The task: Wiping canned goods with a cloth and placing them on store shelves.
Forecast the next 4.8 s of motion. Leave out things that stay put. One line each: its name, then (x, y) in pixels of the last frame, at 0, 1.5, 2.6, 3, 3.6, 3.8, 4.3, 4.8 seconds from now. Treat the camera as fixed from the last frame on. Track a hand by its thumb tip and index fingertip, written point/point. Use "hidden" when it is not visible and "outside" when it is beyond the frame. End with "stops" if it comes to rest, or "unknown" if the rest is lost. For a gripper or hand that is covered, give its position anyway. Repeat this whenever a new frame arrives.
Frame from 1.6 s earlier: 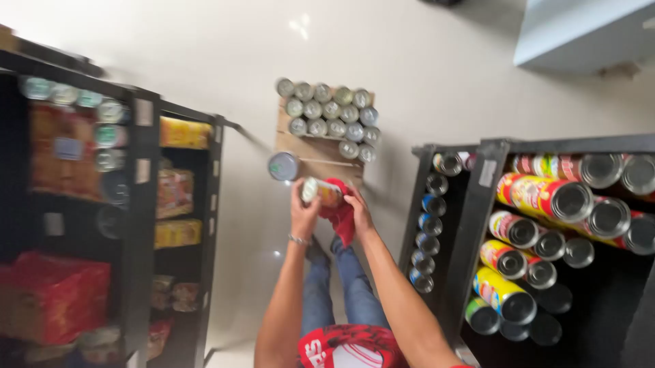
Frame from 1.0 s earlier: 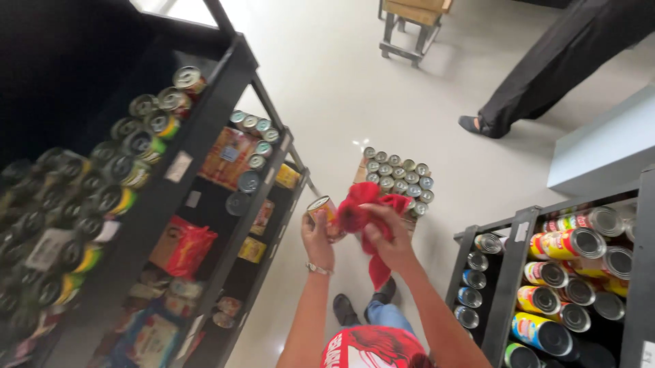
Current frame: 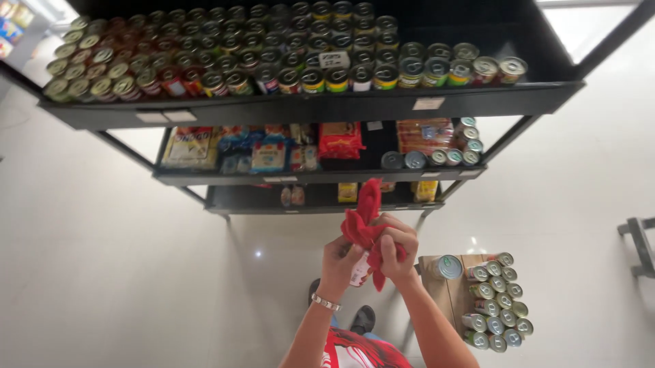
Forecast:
red cloth: (366, 225) (340, 206) (415, 274) (419, 212) (424, 163) (416, 150) (436, 160) (476, 128)
orange and white can: (359, 268) (306, 212) (394, 238) (422, 230) (434, 179) (430, 162) (458, 111) (491, 73)
left hand: (362, 247)/(364, 242) (322, 231)/(307, 205) (406, 263)/(404, 218) (434, 259)/(420, 195) (430, 200)/(423, 148) (427, 183)/(419, 138) (443, 139)/(441, 129) (481, 104)/(473, 98)
right hand: (381, 236)/(376, 240) (317, 249)/(331, 220) (388, 262)/(398, 214) (417, 247)/(435, 209) (425, 180)/(453, 148) (420, 159)/(447, 128) (449, 116)/(475, 79) (489, 81)/(510, 37)

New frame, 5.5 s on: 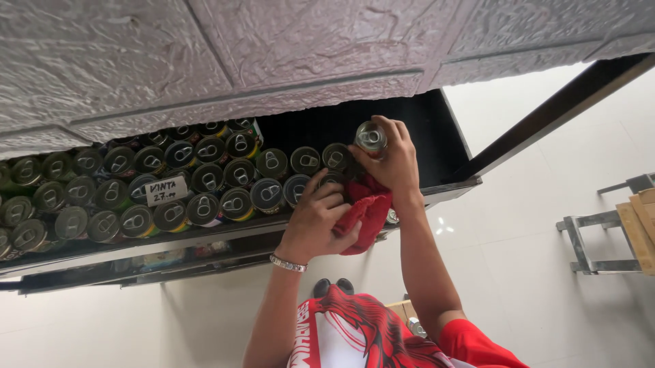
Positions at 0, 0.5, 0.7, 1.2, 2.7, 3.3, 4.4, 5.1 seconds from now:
red cloth: (365, 213) (367, 216) (377, 241) (387, 302) outside outside outside outside
orange and white can: (370, 138) (364, 152) (372, 142) stops
left hand: (357, 224)/(350, 213) (359, 219)/(352, 206) (363, 227)/(367, 210) (387, 289)/(405, 270) outside outside outside outside
right hand: (352, 148)/(375, 116) (361, 145)/(371, 138) (414, 187)/(395, 167) (385, 301)/(401, 282) outside outside outside outside

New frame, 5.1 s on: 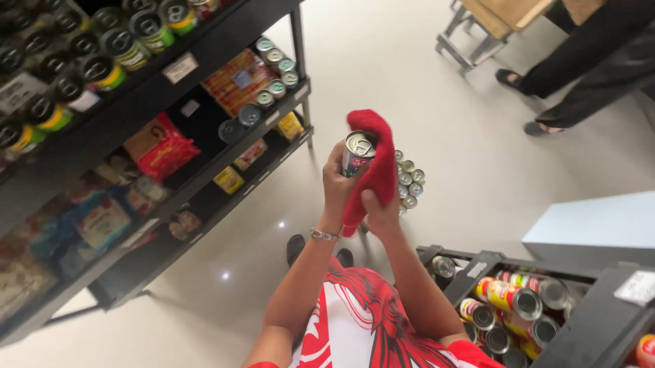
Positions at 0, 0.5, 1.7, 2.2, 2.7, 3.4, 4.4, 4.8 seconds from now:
red cloth: (376, 164) (336, 161) (242, 109) (265, 153) (265, 78) (249, 42) outside outside
pink and purple label can: (358, 154) (305, 171) (262, 145) (263, 118) (244, 33) outside outside outside
left hand: (369, 161)/(364, 151) (294, 180)/(287, 135) (276, 147)/(216, 106) (273, 122)/(251, 89) (260, 54)/(234, 19) (244, 13)/outside outside outside
right hand: (370, 192)/(383, 158) (335, 159)/(329, 140) (244, 158)/(230, 110) (238, 127)/(235, 85) (221, 36)/outside (219, 2)/outside outside outside

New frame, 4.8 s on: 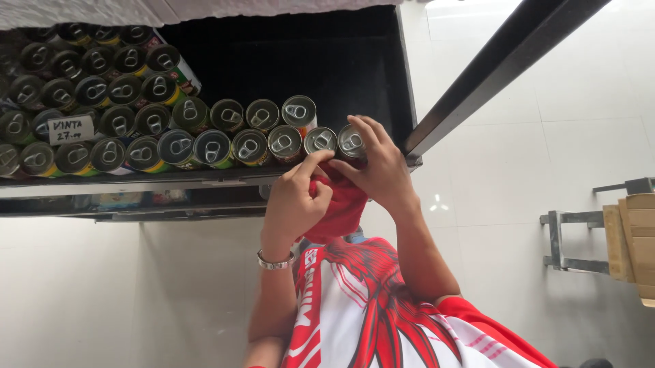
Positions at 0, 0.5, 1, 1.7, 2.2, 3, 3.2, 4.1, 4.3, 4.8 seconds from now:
red cloth: (340, 206) (329, 209) (210, 217) (339, 338) outside outside outside outside outside outside
pink and purple label can: (353, 142) (366, 144) stops
blue and orange 555 tuna can: hidden hidden hidden (377, 296) (377, 296) (382, 344) (391, 343) outside outside outside
left hand: (322, 181)/(330, 156) (319, 184)/(325, 145) (198, 211)/(212, 185) (339, 318)/(354, 306) (370, 302)/(382, 289) (377, 347)/(392, 328) (387, 356)/(400, 326) outside outside outside
right hand: (334, 163)/(351, 116) (320, 191)/(324, 161) (183, 255)/(211, 193) (328, 341)/(358, 331) outside outside/(396, 359) outside outside outside outside

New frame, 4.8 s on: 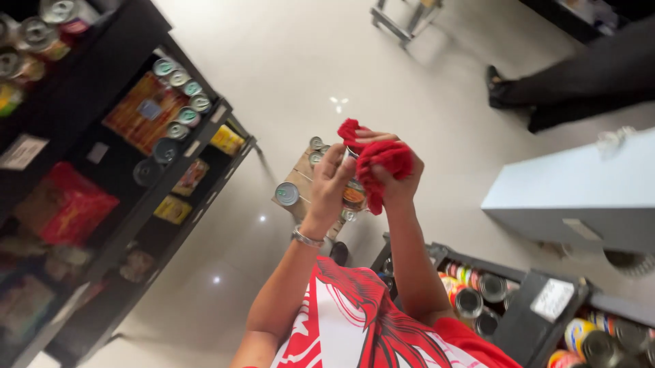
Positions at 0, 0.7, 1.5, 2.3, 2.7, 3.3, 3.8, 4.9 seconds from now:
red cloth: (381, 164) (314, 155) (133, 279) (105, 232) (97, 200) outside outside (294, 192)
blue and orange 555 tuna can: (354, 182) (303, 200) (103, 257) (8, 221) (35, 192) outside outside hidden
left hand: (354, 159)/(362, 152) (291, 218)/(291, 176) (60, 266)/(96, 220) (56, 234)/(78, 202) (75, 205)/(71, 182) outside outside (297, 159)/(298, 144)
right hand: (372, 164)/(373, 157) (320, 152)/(305, 146) (89, 292)/(31, 249) (16, 246)/outside (58, 203)/(3, 167) outside outside (299, 191)/(304, 177)

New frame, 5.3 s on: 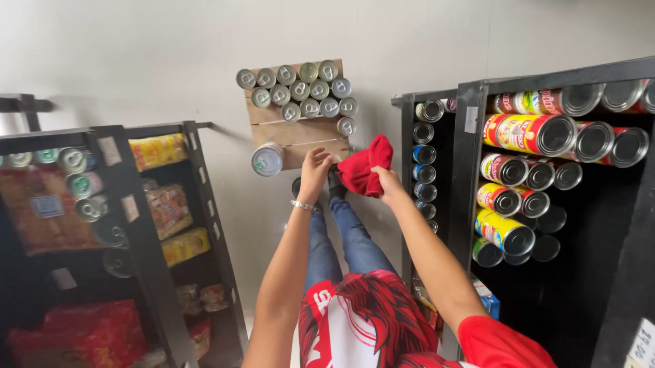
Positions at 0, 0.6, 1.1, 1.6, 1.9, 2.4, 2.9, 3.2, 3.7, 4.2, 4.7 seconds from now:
red cloth: (365, 169) (375, 161) (341, 146) (349, 191) outside outside outside (228, 313) (117, 339) outside outside
green 555 can: (346, 126) (344, 132) (334, 170) (230, 206) (249, 273) outside outside outside (172, 320) outside (168, 349)
left hand: (330, 157)/(324, 148) (355, 131)/(335, 122) (350, 174)/(323, 160) (260, 258)/(181, 246) outside outside outside outside outside outside outside
right hand: (373, 168)/(370, 165) (384, 150)/(373, 153) (354, 154)/(337, 156) (374, 214)/(369, 176) outside outside outside (243, 354)/(224, 307) (150, 337)/(119, 343) outside outside

